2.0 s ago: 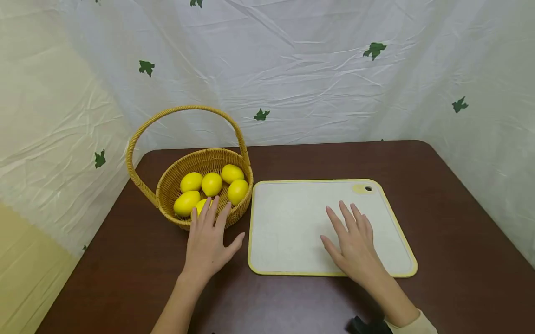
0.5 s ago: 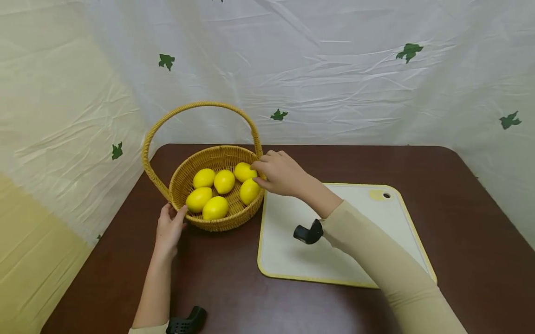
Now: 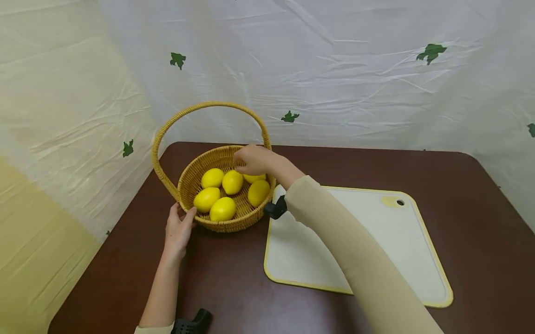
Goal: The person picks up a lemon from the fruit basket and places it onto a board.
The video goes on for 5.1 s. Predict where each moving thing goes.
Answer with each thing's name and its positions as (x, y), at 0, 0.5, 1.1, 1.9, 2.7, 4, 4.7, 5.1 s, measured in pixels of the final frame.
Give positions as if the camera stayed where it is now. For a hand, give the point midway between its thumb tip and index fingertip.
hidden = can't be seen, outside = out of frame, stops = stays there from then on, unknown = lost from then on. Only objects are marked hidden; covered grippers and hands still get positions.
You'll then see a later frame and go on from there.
yellow lemon: (232, 182) (232, 182) (231, 186) (235, 187) (233, 188) (293, 175) (348, 194) (364, 203)
left hand: (199, 202) (199, 202) (199, 202) (200, 202) (199, 203) (200, 203) (203, 209) (200, 213)
right hand: (244, 168) (239, 178) (237, 189) (240, 190) (237, 194) (294, 181) (347, 198) (362, 204)

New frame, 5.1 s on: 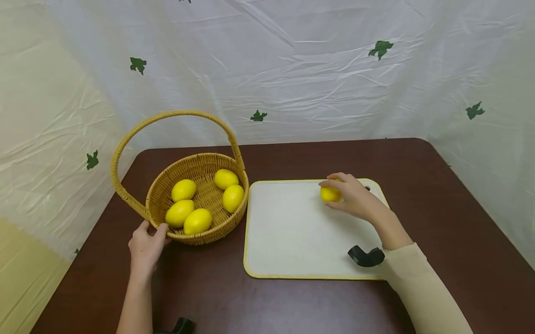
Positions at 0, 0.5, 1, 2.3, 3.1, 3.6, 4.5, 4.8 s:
right hand: (331, 194) (339, 194) (339, 193) (335, 192) (318, 175) (278, 157) (200, 172) (193, 181)

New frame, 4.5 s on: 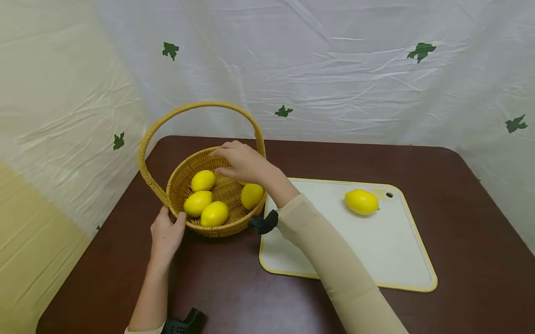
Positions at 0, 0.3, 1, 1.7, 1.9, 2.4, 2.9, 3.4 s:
yellow lemon: (198, 203) (198, 203) (198, 203) (194, 206) (195, 208) (196, 207) (197, 203) (206, 190)
right hand: (224, 165) (215, 173) (207, 196) (203, 204) (203, 206) (205, 205) (206, 202) (214, 191)

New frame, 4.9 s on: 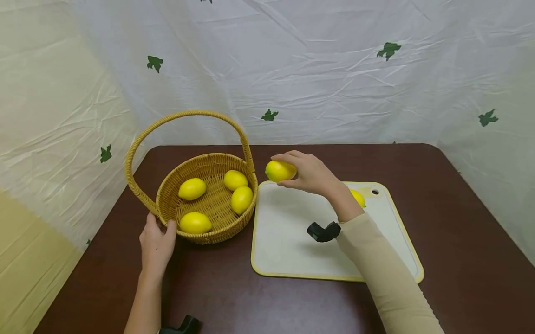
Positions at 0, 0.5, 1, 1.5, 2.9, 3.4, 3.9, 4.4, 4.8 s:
yellow lemon: (281, 171) (304, 181) (311, 189) (314, 192) stops
right hand: (285, 173) (307, 181) (315, 189) (316, 192) (313, 192) (309, 188) (292, 175) (252, 167) (215, 166)

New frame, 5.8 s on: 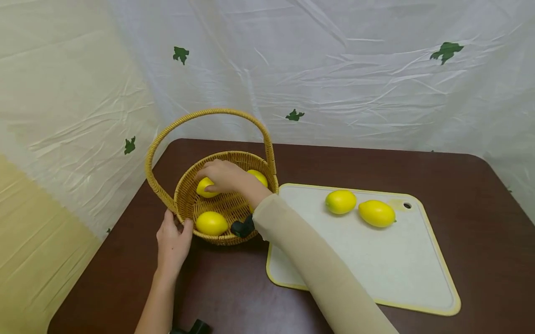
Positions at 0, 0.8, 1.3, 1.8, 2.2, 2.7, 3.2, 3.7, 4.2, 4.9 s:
yellow lemon: (208, 187) (207, 189) (210, 190) (210, 188) (208, 183) (213, 178) (243, 172) (286, 170) (299, 183) (300, 192)
right hand: (211, 185) (213, 189) (215, 190) (215, 189) (213, 185) (219, 181) (248, 174) (289, 172) (301, 183) (302, 192)

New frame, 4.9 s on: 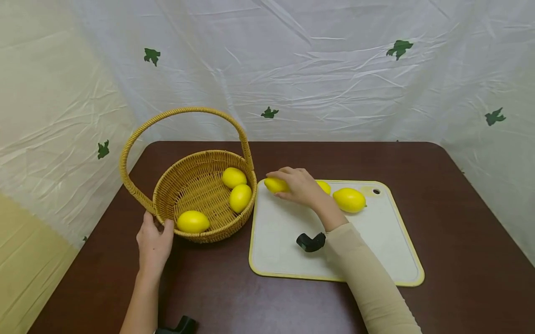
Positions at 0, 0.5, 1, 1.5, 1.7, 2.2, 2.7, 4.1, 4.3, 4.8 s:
right hand: (280, 185) (282, 188) (284, 189) (283, 189) (281, 189) (280, 188) (277, 184) (233, 184) (228, 185) (233, 192)

